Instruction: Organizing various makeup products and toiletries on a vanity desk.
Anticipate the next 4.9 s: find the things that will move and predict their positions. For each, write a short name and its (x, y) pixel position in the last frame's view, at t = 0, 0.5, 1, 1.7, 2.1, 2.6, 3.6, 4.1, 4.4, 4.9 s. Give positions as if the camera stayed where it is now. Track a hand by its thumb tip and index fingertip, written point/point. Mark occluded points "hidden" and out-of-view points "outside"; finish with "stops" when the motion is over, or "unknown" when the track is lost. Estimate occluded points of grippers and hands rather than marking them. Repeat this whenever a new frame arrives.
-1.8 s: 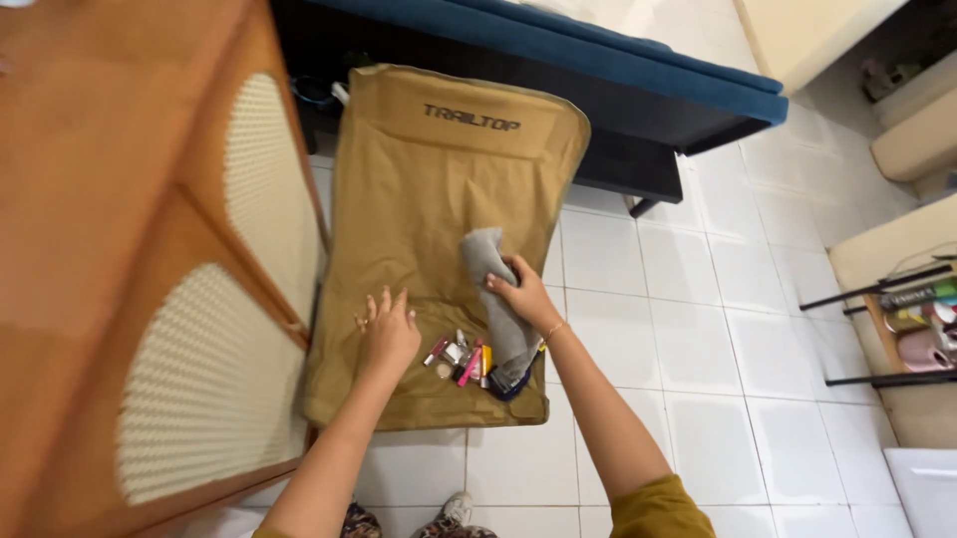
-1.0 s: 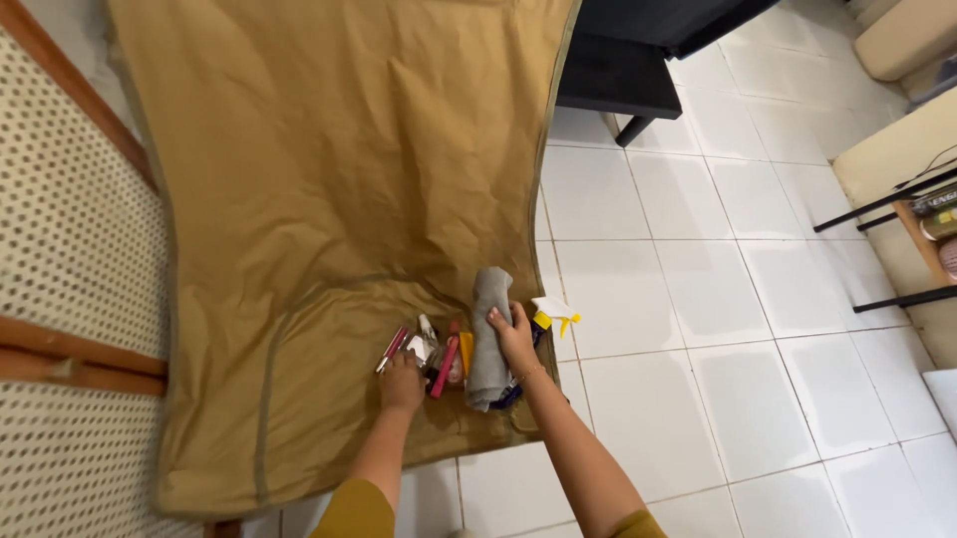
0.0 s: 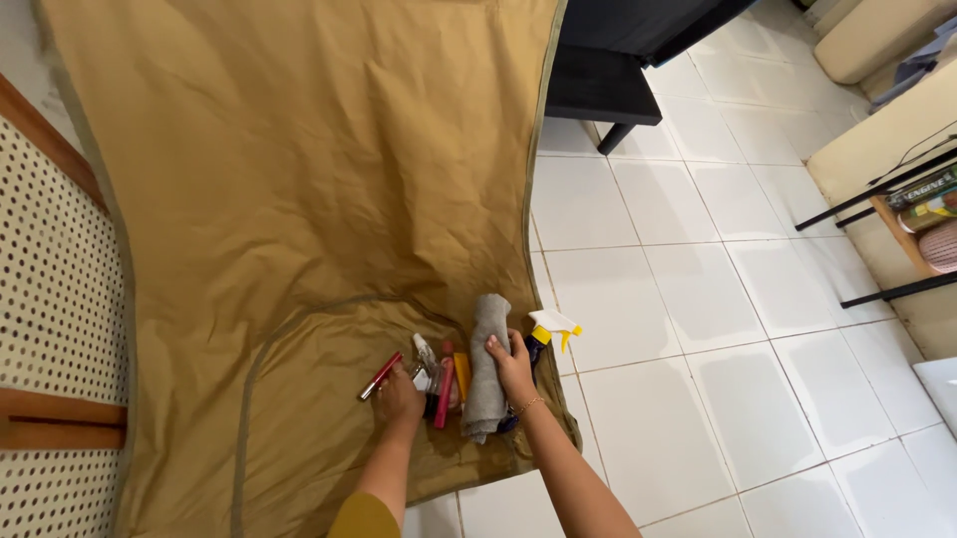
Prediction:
grey cleaning cloth: (484, 368) (489, 360) (416, 399) (451, 421) (435, 366) (376, 452) (358, 421) outside (302, 341) (229, 433)
square glass perfume bottle with black cap: (422, 383) (402, 336) (393, 350) (356, 405) (355, 381) (307, 363) (220, 337) (149, 317) (175, 290) (103, 321)
left hand: (418, 395)/(396, 361) (409, 349)/(383, 329) (385, 406)/(368, 324) (388, 526)/(355, 357) (371, 518)/(346, 330) (350, 464)/(292, 344) (229, 447)/outside (42, 369)/(25, 188) (8, 346)/(65, 241) outside
right hand: (489, 336)/(492, 333) (498, 324)/(502, 308) (370, 360)/(427, 223) (392, 308)/(395, 204) (466, 205)/(441, 211) (256, 262)/(327, 137) (135, 286)/(249, 101) unknown

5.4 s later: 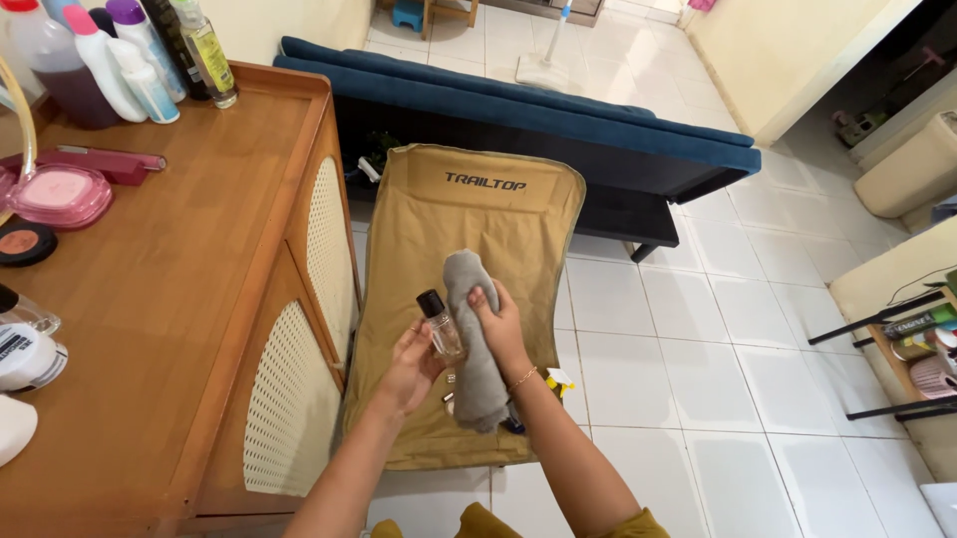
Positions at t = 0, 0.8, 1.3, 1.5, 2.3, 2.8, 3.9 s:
grey cleaning cloth: (474, 341) (446, 330) (465, 309) (458, 311) (259, 304) (177, 309) (204, 305)
square glass perfume bottle with black cap: (443, 332) (412, 323) (416, 323) (376, 317) (117, 361) outside outside
left hand: (424, 326)/(434, 313) (439, 326)/(415, 320) (398, 323)/(413, 317) (363, 320)/(360, 296) (137, 340)/(158, 329) (9, 446)/outside outside
right hand: (473, 289)/(472, 285) (435, 315)/(459, 280) (497, 252)/(481, 250) (442, 261)/(440, 271) (180, 294)/(164, 272) (61, 382)/(15, 355) (51, 414)/outside

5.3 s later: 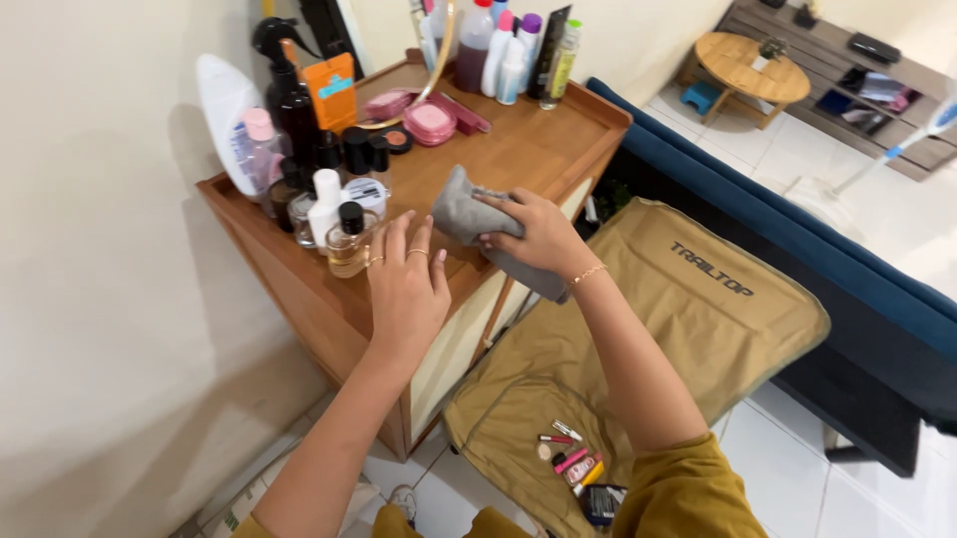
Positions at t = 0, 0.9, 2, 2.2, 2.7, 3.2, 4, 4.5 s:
grey cleaning cloth: (493, 233) (672, 411) (649, 458) (647, 457) (664, 416) (709, 384) (704, 358) (702, 346)
small clear spray bottle with white cap: (567, 430) (567, 430) (567, 430) (581, 429) (625, 427) (651, 396) (642, 337) (611, 316)
left hand: (440, 252)/(427, 222) (599, 372)/(611, 356) (581, 426)/(590, 420) (584, 421)/(592, 413) (635, 422)/(647, 405) (663, 397)/(680, 376) (673, 364)/(669, 316) (655, 329)/(653, 324)
right hand: (484, 244)/(474, 195) (678, 389)/(678, 387) (663, 447)/(661, 446) (661, 445)/(658, 444) (674, 406)/(680, 398) (717, 365)/(717, 364) (713, 341)/(714, 334) (704, 338)/(707, 325)

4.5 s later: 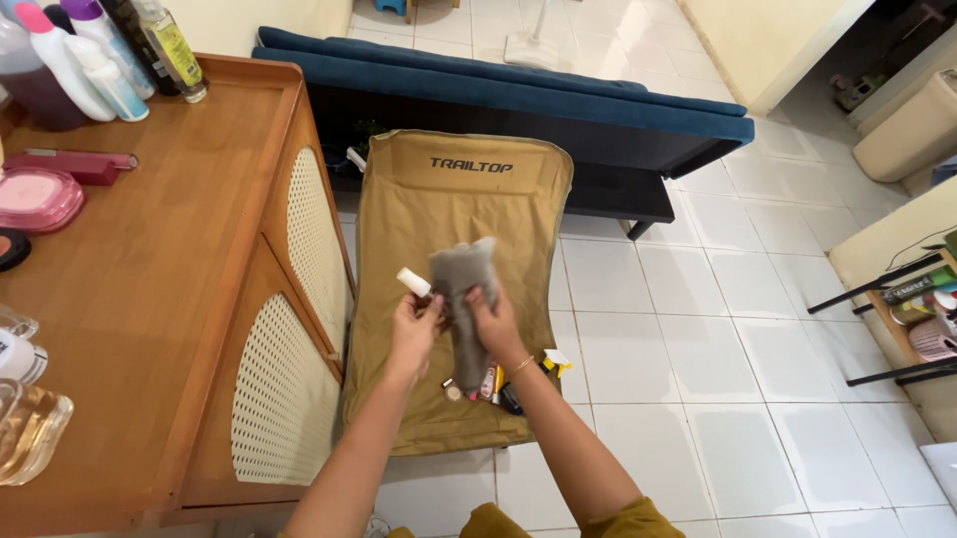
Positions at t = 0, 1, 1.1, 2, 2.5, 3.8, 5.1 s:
grey cleaning cloth: (467, 306) (399, 318) (387, 306) (83, 403) (83, 403) (83, 403) (98, 350)
small clear spray bottle with white cap: (420, 290) (360, 262) (342, 246) (107, 176) (171, 143) (159, 144) (144, 129)
left hand: (440, 300)/(438, 294) (361, 281)/(355, 256) (336, 271)/(320, 242) (90, 199)/(71, 169) (127, 183)/(105, 156) (140, 189)/(144, 166) (74, 211)/(79, 217)
right hand: (472, 290)/(471, 275) (409, 268)/(386, 227) (400, 256)/(361, 233) (125, 263)/(99, 199) (150, 167)/(158, 153) (141, 158)/(150, 145) (179, 249)/(164, 228)

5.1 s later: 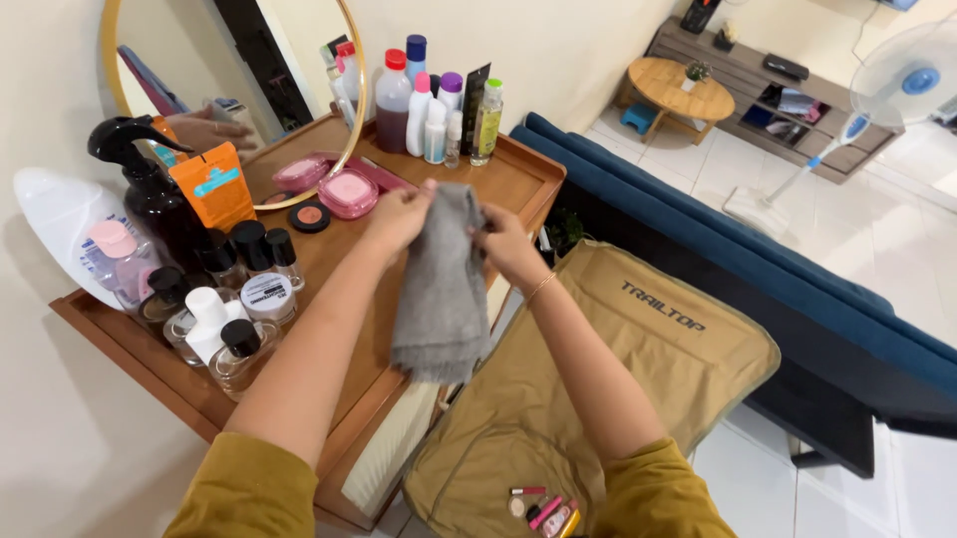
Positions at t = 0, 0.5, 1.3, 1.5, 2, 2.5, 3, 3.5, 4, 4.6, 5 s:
grey cleaning cloth: (441, 281) (545, 275) (669, 379) (659, 410) (632, 470) (636, 503) (634, 506) (627, 468) (653, 446) (618, 397) (604, 383)
red lip gloss tube with silver cap: (526, 490) (526, 490) (526, 490) (526, 490) (526, 490) (526, 490) (555, 477) (574, 457) (603, 427) (582, 375) (570, 381)
left hand: (424, 178)/(418, 182) (540, 219)/(507, 213) (620, 343)/(612, 341) (609, 378)/(598, 369) (577, 441)/(570, 420) (561, 494)/(561, 470) (563, 478)/(562, 474) (603, 474)/(612, 463) (614, 426)/(625, 410) (600, 375)/(606, 372) (581, 369)/(590, 363)
right hand: (465, 231)/(461, 212) (533, 263)/(584, 209) (660, 372)/(685, 345) (656, 397)/(677, 381) (635, 456)/(652, 449) (640, 489)/(649, 483) (643, 493)/(650, 486) (625, 452)/(650, 441) (662, 426)/(666, 411) (622, 386)/(641, 362) (617, 362)/(617, 351)

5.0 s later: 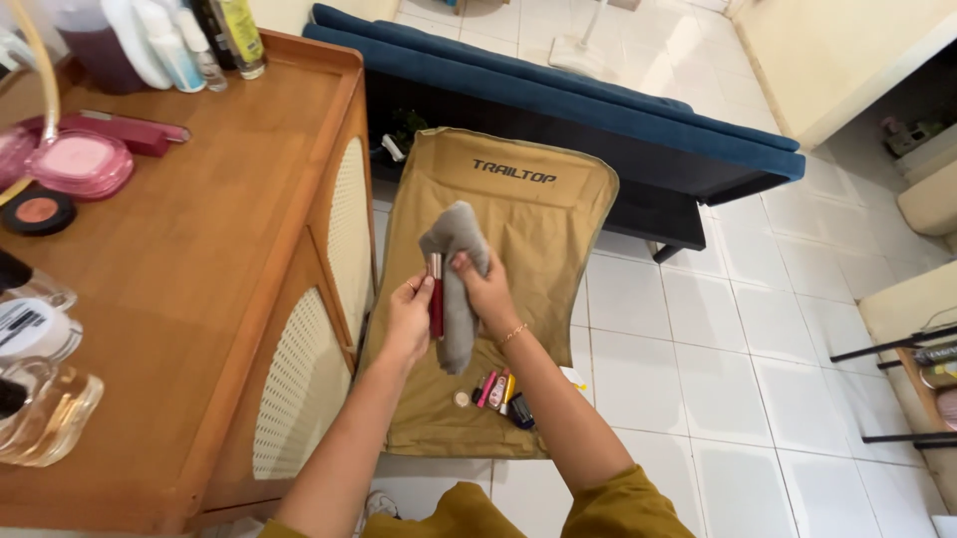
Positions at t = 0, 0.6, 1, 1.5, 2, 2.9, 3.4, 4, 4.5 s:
grey cleaning cloth: (458, 284) (332, 268) (237, 285) (202, 275) (202, 275) (202, 275) (202, 275) (231, 247) (386, 273)
red lip gloss tube with silver cap: (435, 296) (248, 267) (36, 224) (58, 129) (61, 117) (53, 129) (76, 118) stops
left hand: (430, 278)/(439, 268) (236, 250)/(233, 225) (7, 214)/outside (27, 146)/(4, 131) (114, 181)/(55, 148) (116, 184)/(65, 158) (100, 184)/(50, 158) (121, 176)/(84, 160) (347, 187)/(317, 166)
right hand: (459, 255)/(460, 244) (316, 264)/(301, 209) (146, 288)/(104, 211) (135, 152)/(126, 134) (121, 130)/(113, 117) (109, 140)/(107, 126) (120, 133)/(118, 128) (186, 221)/(152, 169) (362, 269)/(356, 196)

